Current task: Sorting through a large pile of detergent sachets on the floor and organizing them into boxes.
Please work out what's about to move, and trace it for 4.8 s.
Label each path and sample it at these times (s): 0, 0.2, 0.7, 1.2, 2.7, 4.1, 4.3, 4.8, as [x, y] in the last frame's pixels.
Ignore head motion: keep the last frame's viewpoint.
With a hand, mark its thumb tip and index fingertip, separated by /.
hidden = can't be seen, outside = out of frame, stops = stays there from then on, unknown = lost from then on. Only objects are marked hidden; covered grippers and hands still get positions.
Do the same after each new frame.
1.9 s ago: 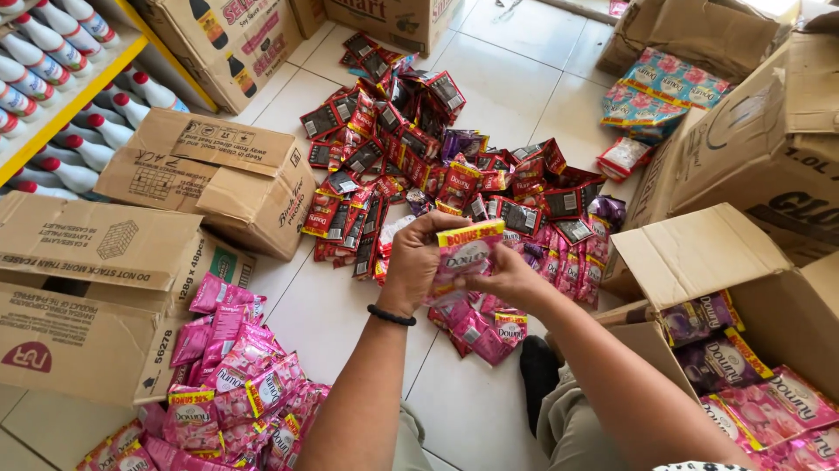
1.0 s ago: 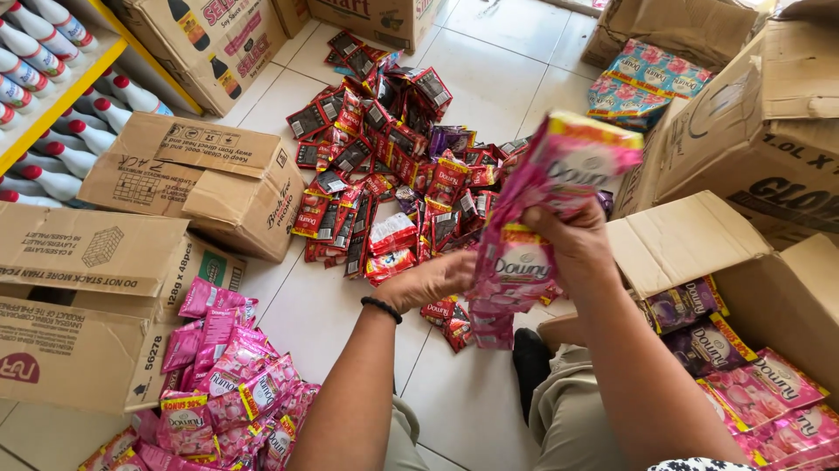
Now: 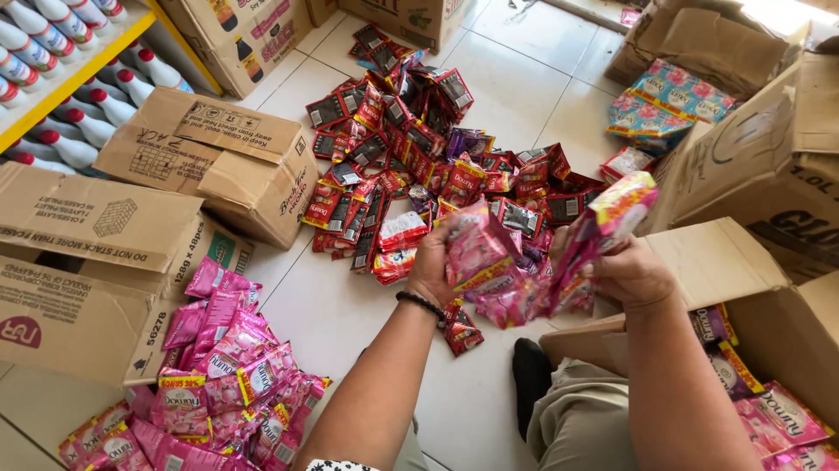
folded bundle of pink Downy sachets: [544, 262] [509, 253] [500, 249] [513, 265] [587, 305] [509, 243] [525, 264] [529, 272]
left hand: [450, 211]/[476, 213] [468, 218]/[480, 205] [499, 262]/[510, 233] [486, 226]/[512, 236] [429, 217]/[436, 208] [499, 244]/[504, 242] [477, 230]/[465, 268] [474, 221]/[516, 216]
right hand: [589, 269]/[576, 240] [551, 275]/[539, 244] [501, 265]/[495, 243] [508, 255]/[506, 226] [777, 312]/[776, 295] [530, 258]/[528, 220] [538, 250]/[540, 221] [590, 211]/[588, 195]

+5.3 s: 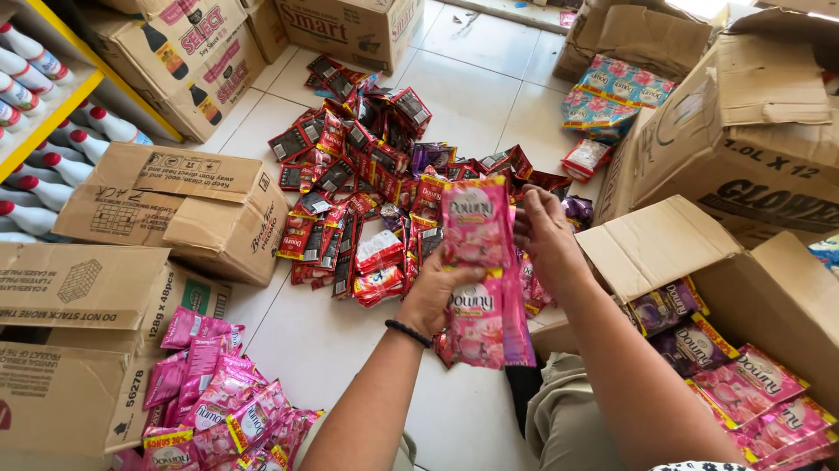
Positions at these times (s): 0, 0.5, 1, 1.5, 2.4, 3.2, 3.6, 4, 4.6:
folded bundle of pink Downy sachets: [481, 272] [429, 247] [520, 274] [806, 440] outside outside outside outside hidden
left hand: [482, 272]/[476, 244] [408, 227]/[416, 213] [471, 262]/[486, 243] [725, 398]/[720, 364] outside/[702, 455] [643, 399]/[649, 379] [679, 408]/[685, 397] [602, 356]/[601, 341] [427, 302]/[426, 295]
right hand: [532, 198]/[522, 194] [455, 257]/[456, 227] [517, 303]/[528, 259] outside/[741, 418] outside outside outside [636, 381]/[631, 360] [460, 308]/[458, 300]

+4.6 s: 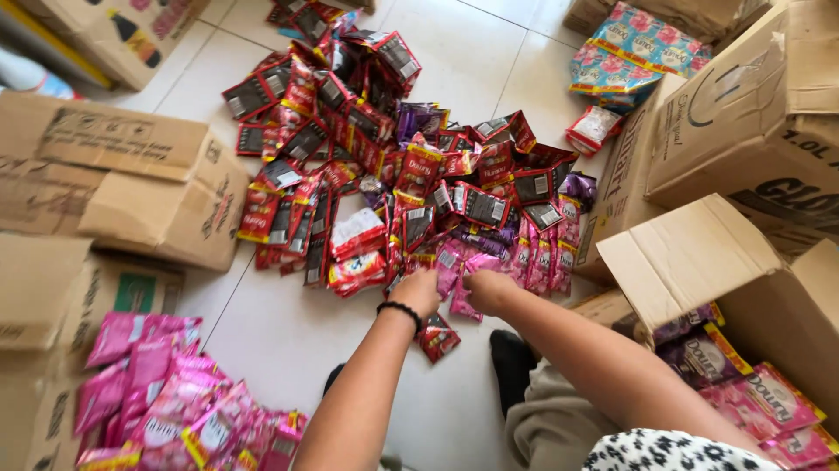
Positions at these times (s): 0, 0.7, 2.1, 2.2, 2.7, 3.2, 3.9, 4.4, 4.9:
long strip of pink Downy sachets: hidden hidden hidden hidden [535, 238] [535, 238] [534, 238] [527, 257] [509, 257]
loose bunch of pink Downy sachets: [544, 255] [553, 250] [530, 249] [508, 257] [456, 275] [462, 289] stops
left hand: [437, 294]/[434, 285] [412, 265]/[410, 259] [424, 276]/[419, 268] [431, 281]/[425, 271] [420, 303]/[418, 286] [416, 301]/[415, 287] [426, 320]/[445, 301] [424, 326]/[444, 305] [430, 326]/[447, 307]
right hand: [472, 297]/[467, 287] [543, 212]/[564, 208] [526, 253]/[566, 234] [497, 257]/[530, 242] [454, 283]/[460, 277] [507, 274]/[500, 236] [520, 252]/[510, 239] [575, 217]/[587, 215] [520, 257]/[526, 257]

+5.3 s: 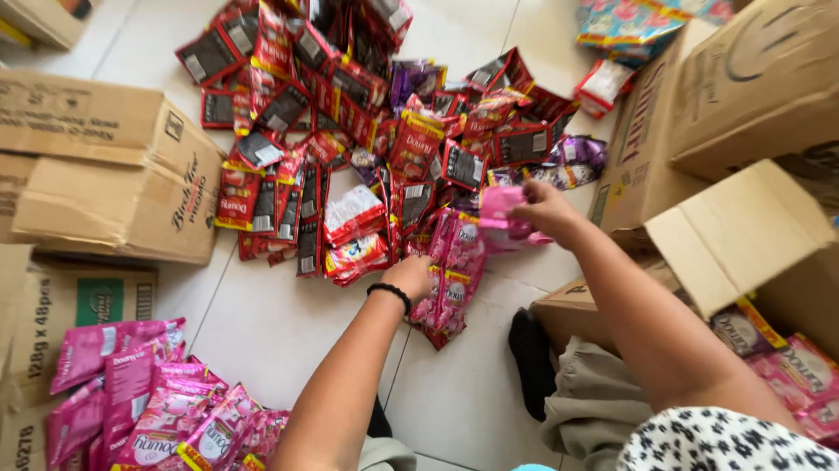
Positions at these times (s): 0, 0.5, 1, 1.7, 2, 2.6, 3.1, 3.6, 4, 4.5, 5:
long strip of pink Downy sachets: [511, 218] [544, 242] [436, 303] [324, 254] [308, 285] [297, 260] [501, 308] [570, 313] [514, 274] [580, 358] [533, 276]
left hand: [431, 286]/[427, 267] [457, 237]/[458, 232] [354, 208]/[367, 182] [278, 214]/[257, 160] [248, 246]/[232, 171] [208, 236]/[162, 203] [412, 216]/[432, 196] [518, 280]/[542, 237] [495, 244]/[489, 217] [549, 352]/[573, 333] [454, 233]/[461, 216]
right hand: [511, 215]/[519, 206] [576, 213]/[581, 191] [514, 304]/[498, 280] [478, 328]/[455, 291] [461, 305]/[455, 242] [511, 259]/[497, 230] [636, 256]/[639, 215] [585, 230]/[597, 216] [565, 215]/[553, 211] [551, 199]/[493, 233] [531, 229]/[510, 218]

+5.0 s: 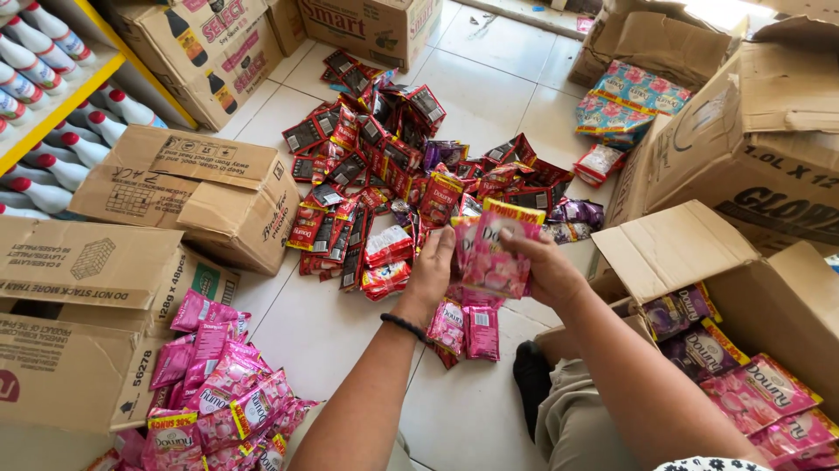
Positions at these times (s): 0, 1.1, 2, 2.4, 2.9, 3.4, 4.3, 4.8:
long strip of pink Downy sachets: [498, 251] [570, 328] [444, 238] [435, 229] [431, 225] [453, 250] [482, 257] [511, 270]
left hand: [452, 232]/[461, 227] [462, 255]/[499, 273] [380, 195]/[388, 170] [379, 197]/[405, 168] [391, 200]/[431, 172] [450, 223]/[473, 209] [482, 257]/[489, 230] [478, 275]/[483, 260]
right hand: [507, 234]/[495, 228] [638, 350]/[666, 281] [558, 254]/[561, 218] [513, 279]/[502, 266] [498, 282]/[487, 266] [501, 268]/[493, 247] [527, 259]/[519, 227] [538, 249]/[532, 224]

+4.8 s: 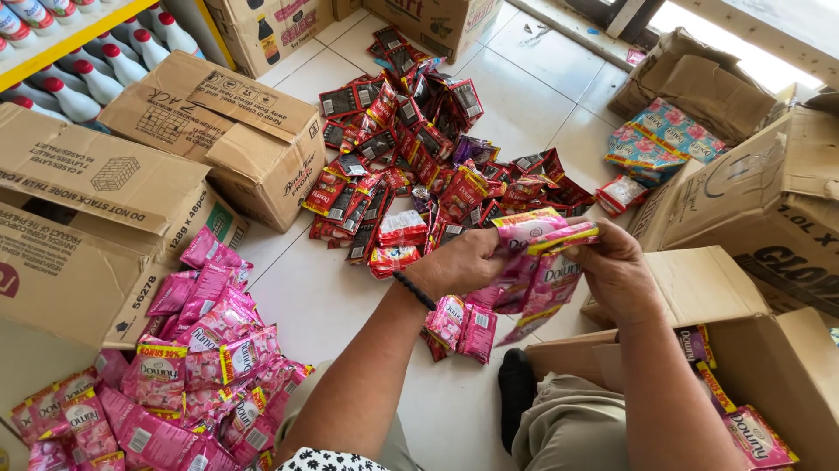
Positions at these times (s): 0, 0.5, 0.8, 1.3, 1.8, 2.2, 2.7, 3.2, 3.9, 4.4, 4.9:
long strip of pink Downy sachets: [540, 268] [533, 257] [525, 256] [538, 271] [525, 287] [509, 239] [484, 223] [475, 208] [606, 298] outside outside
left hand: [507, 267]/[513, 254] [516, 223]/[531, 220] [526, 241]/[531, 230] [494, 208]/[528, 221] [537, 286]/[531, 254] [500, 226]/[504, 210] [456, 197]/[483, 196] [444, 200]/[463, 194] [565, 261]/[581, 260] outside outside
right hand: [570, 252]/[568, 227] [559, 257]/[560, 229] [561, 256]/[564, 228] [587, 241]/[595, 220] [589, 225]/[589, 222] [576, 224]/[527, 229] [502, 278]/[511, 221] [484, 284]/[513, 215] [624, 389]/[641, 328] outside outside

